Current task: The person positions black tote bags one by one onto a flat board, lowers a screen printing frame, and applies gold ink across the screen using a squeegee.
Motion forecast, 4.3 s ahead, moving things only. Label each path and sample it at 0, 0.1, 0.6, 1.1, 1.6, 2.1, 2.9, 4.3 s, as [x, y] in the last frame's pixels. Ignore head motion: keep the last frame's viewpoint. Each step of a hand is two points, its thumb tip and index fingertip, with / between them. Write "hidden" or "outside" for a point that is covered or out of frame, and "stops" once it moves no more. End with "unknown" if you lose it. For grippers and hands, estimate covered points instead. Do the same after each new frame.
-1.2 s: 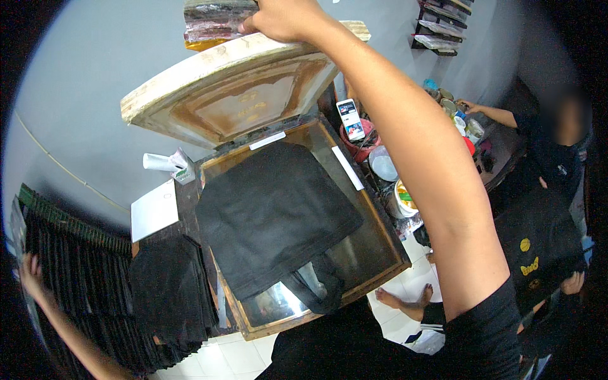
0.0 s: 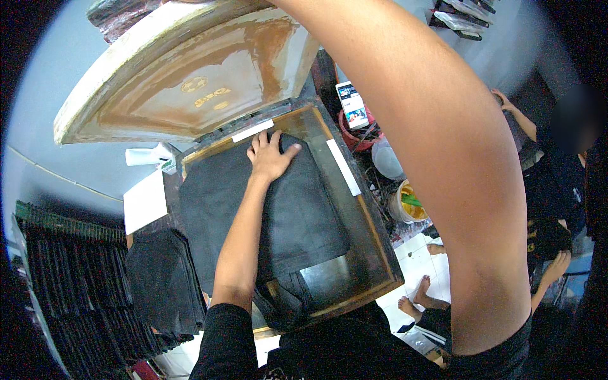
black tote bag: [264, 214] [266, 213] [273, 205] [274, 207] [274, 204] hidden hidden [279, 289]
wooden screen printing frame: [195, 81] [199, 79] [198, 79] [196, 78] [195, 80] [184, 69] [199, 77] [275, 196]
squeegee: [119, 13] [124, 15] [121, 15] [119, 12] [119, 14] [124, 15] [133, 7] [265, 236]
left hand: [298, 150]/[280, 132] [286, 151]/[278, 138] [295, 126]/[290, 120] [321, 151]/[277, 128] [320, 148]/[275, 127] unknown
right hand: outside outside outside outside outside [165, 10]/outside outside [289, 236]/[283, 222]

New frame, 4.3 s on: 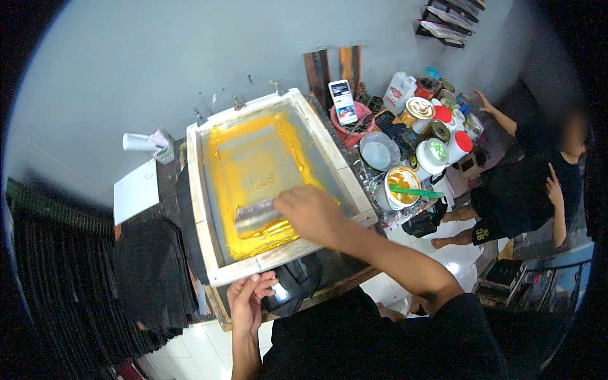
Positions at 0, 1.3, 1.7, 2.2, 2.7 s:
wooden screen printing frame: [271, 180] [264, 185] [264, 185] [264, 185] [256, 176]
squeegee: [264, 215] [242, 134] [245, 171] [266, 243] [255, 223]
left hand: [254, 275]/[264, 270] [235, 223]/[238, 212] [230, 182]/[224, 170] [256, 263]/[247, 243] [234, 268]/[163, 248]
right hand: [286, 214]/[282, 201] [251, 139]/[252, 124] [261, 172]/[263, 158] [291, 241]/[288, 231] [297, 217]/[283, 206]

